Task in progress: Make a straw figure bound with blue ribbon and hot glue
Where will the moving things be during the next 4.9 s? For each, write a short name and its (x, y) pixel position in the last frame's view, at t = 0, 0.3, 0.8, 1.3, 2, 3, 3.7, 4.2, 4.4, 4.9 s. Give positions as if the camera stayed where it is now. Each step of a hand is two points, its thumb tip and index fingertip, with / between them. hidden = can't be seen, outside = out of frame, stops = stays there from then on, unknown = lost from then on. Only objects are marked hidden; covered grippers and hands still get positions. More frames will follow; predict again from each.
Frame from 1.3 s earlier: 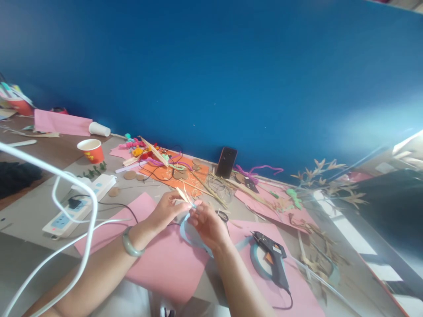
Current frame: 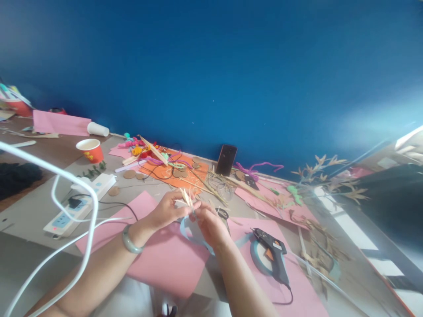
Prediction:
straw figure bound with blue ribbon: (190, 202) (189, 200) (189, 198) (189, 198) (189, 200) (187, 195) (188, 193) (192, 191) stops
left hand: (193, 209)/(194, 210) (190, 203)/(190, 204) (190, 200)/(189, 202) (191, 202)/(189, 204) (190, 203)/(190, 206) (189, 197)/(188, 197) (189, 195)/(188, 199) (189, 195)/(190, 193) (191, 198)/(191, 196) (191, 198)/(189, 198)
right hand: (196, 210)/(195, 212) (194, 208)/(196, 208) (193, 208)/(197, 205) (197, 207)/(198, 210) (195, 209)/(194, 210) (193, 207)/(196, 204) (189, 207)/(191, 206) (196, 202)/(196, 207) (198, 202)/(198, 207) (195, 204)/(194, 209)

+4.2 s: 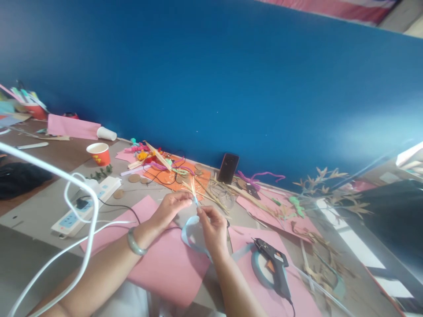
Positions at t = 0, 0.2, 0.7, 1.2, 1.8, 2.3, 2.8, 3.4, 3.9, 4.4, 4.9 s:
left hand: (192, 201)/(193, 200) (195, 205)/(194, 203) (194, 205)/(192, 204) (195, 205)/(191, 205) (195, 207)/(193, 211) (197, 207)/(196, 213) (194, 204)/(190, 207) (196, 207)/(192, 206) (196, 206)/(198, 207) (195, 206)/(193, 213) (196, 207)/(195, 211)
right hand: (199, 209)/(198, 214) (201, 209)/(200, 213) (198, 211)/(196, 216) (196, 210)/(192, 217) (196, 211)/(189, 220) (197, 209)/(195, 220) (195, 210)/(194, 214) (193, 210)/(193, 214) (196, 208)/(192, 218) stops

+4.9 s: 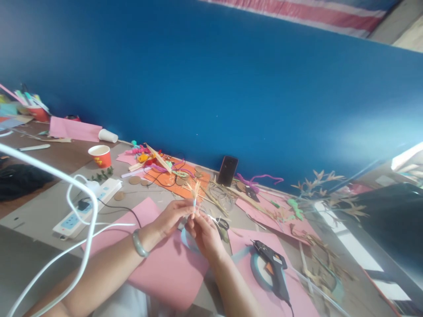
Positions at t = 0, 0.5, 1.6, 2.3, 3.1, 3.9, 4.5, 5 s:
straw figure bound with blue ribbon: (195, 200) (199, 200) (257, 200) (295, 226) (285, 217) stops
left hand: (196, 209)/(195, 213) (195, 208)/(198, 211) (191, 204)/(188, 203) (190, 204)/(186, 201) (190, 203)/(187, 199) (185, 198)/(186, 197) (191, 204)/(187, 205) (191, 202)/(188, 206)
right hand: (196, 210)/(192, 220) (198, 212)/(196, 220) (263, 218)/(261, 217) (306, 232)/(301, 233) (305, 227)/(299, 224) (200, 195)/(197, 200) (192, 206)/(194, 207) (194, 203)/(194, 208)

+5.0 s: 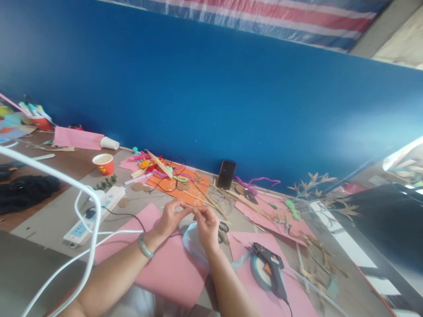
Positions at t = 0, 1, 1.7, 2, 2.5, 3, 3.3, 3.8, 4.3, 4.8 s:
left hand: (192, 208)/(189, 211) (192, 208)/(190, 212) (193, 209)/(191, 212) (194, 211)/(190, 214) (191, 204)/(193, 213) (190, 203)/(192, 207) (188, 200)/(187, 208) (193, 215)/(191, 215) (194, 217)/(192, 220) (194, 215)/(193, 219)
right hand: (195, 208)/(195, 213) (194, 208)/(195, 212) (194, 210)/(195, 213) (194, 210)/(195, 217) (197, 209)/(196, 214) (197, 206)/(193, 211) (195, 209)/(196, 213) (192, 215)/(198, 215) stops

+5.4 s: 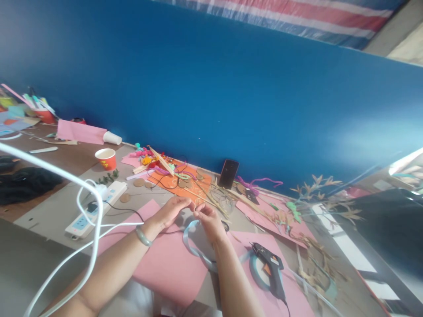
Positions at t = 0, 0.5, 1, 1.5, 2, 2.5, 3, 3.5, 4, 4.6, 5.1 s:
left hand: (192, 202)/(193, 210) (196, 214)/(193, 214) (197, 215)/(194, 219) (195, 207)/(195, 212) (196, 210)/(193, 212) (198, 210)/(194, 214) (196, 210)/(193, 214) (191, 199)/(195, 207) (183, 192)/(182, 202) (190, 199)/(184, 202) (181, 188)/(195, 193)
right hand: (193, 212)/(198, 212) (194, 214)/(201, 211) (194, 216)/(199, 211) (195, 210)/(199, 210) (196, 209)/(202, 208) (195, 209)/(198, 211) (197, 209)/(198, 213) (204, 201)/(199, 202) (205, 202)/(205, 211) (199, 204)/(199, 212) (197, 204)/(199, 202)

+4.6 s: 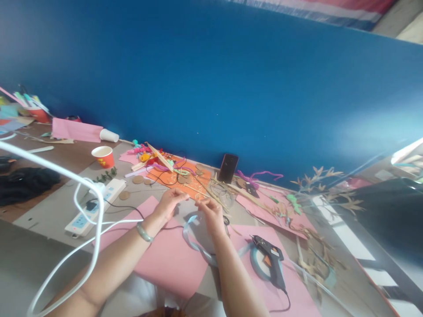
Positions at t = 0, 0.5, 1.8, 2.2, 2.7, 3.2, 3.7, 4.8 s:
left hand: (189, 195)/(183, 197) (180, 184)/(194, 189) (194, 211)/(201, 194) (189, 200)/(199, 191) (185, 190)/(196, 192) (194, 201)/(197, 204) (193, 204)/(197, 204) (187, 192)/(184, 199)
right hand: (198, 200)/(199, 208) (196, 200)/(198, 197) (204, 197)/(202, 205) (205, 198)/(204, 206) (214, 198)/(210, 209) (198, 202)/(200, 198) (199, 203)/(195, 203) (200, 201)/(199, 205)

